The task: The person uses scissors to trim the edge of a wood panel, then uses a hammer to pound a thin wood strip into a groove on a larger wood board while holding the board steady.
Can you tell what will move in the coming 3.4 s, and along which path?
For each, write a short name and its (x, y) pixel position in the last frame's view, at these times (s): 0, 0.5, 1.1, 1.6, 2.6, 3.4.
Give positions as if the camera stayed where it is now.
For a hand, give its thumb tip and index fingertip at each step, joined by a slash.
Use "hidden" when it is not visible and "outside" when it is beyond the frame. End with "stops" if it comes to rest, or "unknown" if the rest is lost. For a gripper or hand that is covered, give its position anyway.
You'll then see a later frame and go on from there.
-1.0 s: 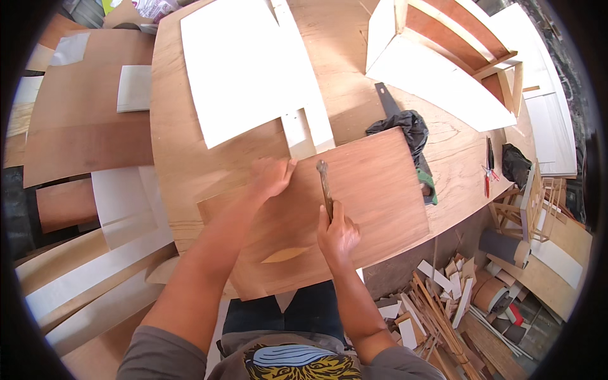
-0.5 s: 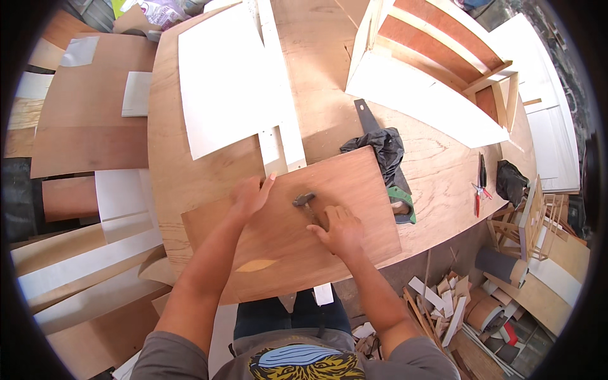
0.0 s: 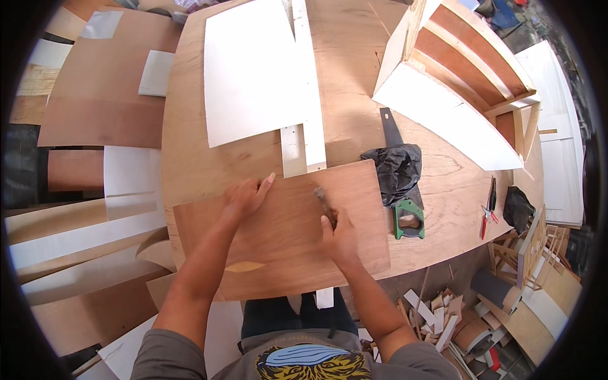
hammer with wooden handle: (326, 206) (344, 185) (343, 184) (319, 210) (311, 215) (311, 215)
reddish-brown plywood board: (283, 233) (280, 235) (280, 236) (290, 227) stops
hand saw with green handle: (395, 142) (395, 142) (395, 142) (395, 142) (424, 182) (438, 193)
black plastic bag: (397, 169) (397, 169) (397, 169) (397, 169) (397, 169) (425, 162)
left hand: (272, 178)/(260, 193) (277, 178)/(257, 197) (277, 179)/(257, 198) (284, 169)/(263, 184) (271, 168)/(253, 185) (273, 169)/(255, 183)
right hand: (324, 218)/(332, 208) (343, 195)/(350, 181) (342, 193)/(349, 179) (329, 219)/(330, 205) (420, 228)/(443, 213) (422, 181)/(431, 168)

